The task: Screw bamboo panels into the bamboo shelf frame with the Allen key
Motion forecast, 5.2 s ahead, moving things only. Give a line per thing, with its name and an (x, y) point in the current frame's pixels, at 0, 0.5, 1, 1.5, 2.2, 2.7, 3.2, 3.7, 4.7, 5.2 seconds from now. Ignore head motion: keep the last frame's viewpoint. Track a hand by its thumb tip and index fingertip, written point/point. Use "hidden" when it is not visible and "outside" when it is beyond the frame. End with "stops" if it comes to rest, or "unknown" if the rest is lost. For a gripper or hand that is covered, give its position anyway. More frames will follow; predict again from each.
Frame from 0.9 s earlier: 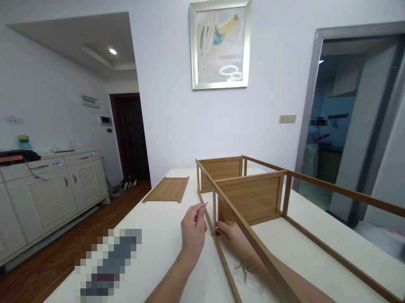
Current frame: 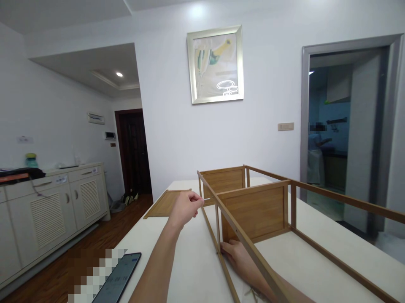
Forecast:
left hand: (201, 202)/(203, 204) (203, 200)/(202, 202) (202, 200)/(202, 202) (201, 201)/(201, 202) (204, 200)/(204, 204) (205, 199)/(205, 203) (203, 203)/(201, 201) (203, 198)/(202, 203) (205, 199)/(196, 195) (201, 199)/(198, 199)
right hand: (224, 250)/(222, 256) (225, 197)/(218, 188) (217, 201)/(210, 195) (217, 201)/(211, 195) (219, 203)/(211, 194) (220, 205)/(210, 194) (218, 201)/(211, 194) (218, 201)/(211, 194) stops

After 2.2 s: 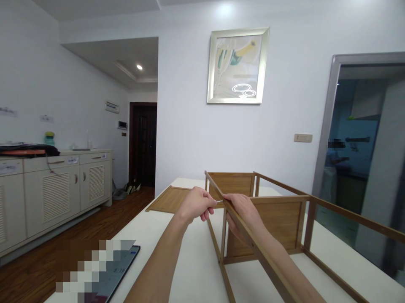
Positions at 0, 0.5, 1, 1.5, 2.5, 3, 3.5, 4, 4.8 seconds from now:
left hand: (215, 203)/(215, 208) (216, 202)/(216, 206) (214, 206)/(211, 204) (215, 201)/(212, 206) (217, 202)/(206, 196) (212, 202)/(208, 201) (214, 196)/(209, 203) (215, 195)/(208, 198) (217, 208)/(210, 209)

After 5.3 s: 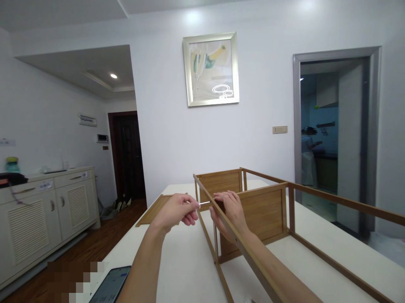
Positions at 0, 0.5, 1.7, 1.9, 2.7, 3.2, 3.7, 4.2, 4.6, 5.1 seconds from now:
left hand: (201, 205)/(199, 209) (202, 203)/(198, 209) (201, 203)/(198, 212) (199, 204)/(195, 213) (199, 194)/(196, 214) (201, 197)/(197, 212) (201, 209)/(197, 211) (198, 207)/(198, 212) (202, 199)/(199, 213) (202, 199)/(198, 218)

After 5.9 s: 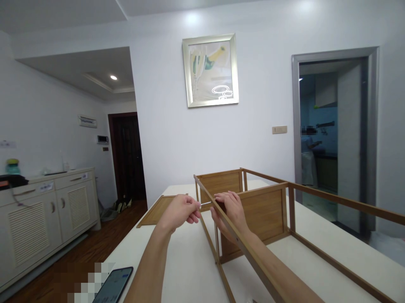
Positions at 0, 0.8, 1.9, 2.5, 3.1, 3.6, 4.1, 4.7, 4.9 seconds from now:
small silver Allen key: (204, 204) (205, 204) (204, 203) (203, 202) (205, 255) (209, 261) (208, 266) stops
left hand: (204, 203)/(199, 211) (202, 198)/(198, 212) (201, 195)/(200, 211) (198, 200)/(199, 203) (197, 248)/(201, 253) (201, 256)/(205, 258) (197, 266)/(203, 266) (196, 268)/(203, 268) (196, 268)/(203, 270)
right hand: (214, 207)/(216, 202) (215, 207)/(215, 202) (214, 207)/(216, 202) (219, 213)/(220, 201) (226, 259)/(220, 259) (225, 261)/(223, 263) stops

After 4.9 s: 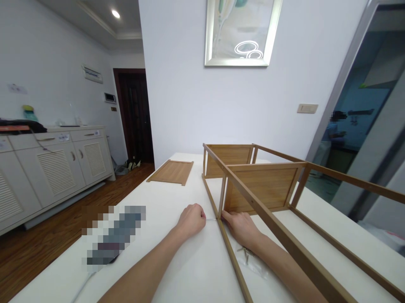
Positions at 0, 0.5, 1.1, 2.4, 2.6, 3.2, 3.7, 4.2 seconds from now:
left hand: (200, 220)/(205, 222) (201, 220)/(204, 222) (200, 219)/(203, 221) (202, 219)/(205, 221) (203, 218)/(206, 221) (207, 214)/(205, 218) (206, 216)/(205, 219) (207, 222)/(205, 218)

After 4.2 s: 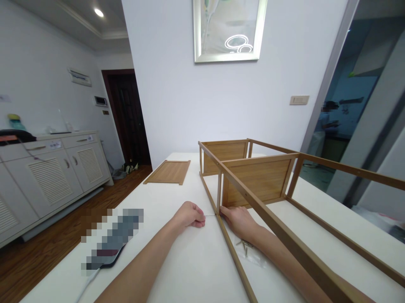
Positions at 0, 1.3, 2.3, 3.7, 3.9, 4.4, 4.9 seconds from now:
left hand: (205, 219)/(203, 215) (204, 222)/(207, 223) (198, 214)/(202, 219) (198, 215)/(206, 217) (198, 214)/(206, 216) (202, 216)/(207, 217) (204, 217)/(207, 218)

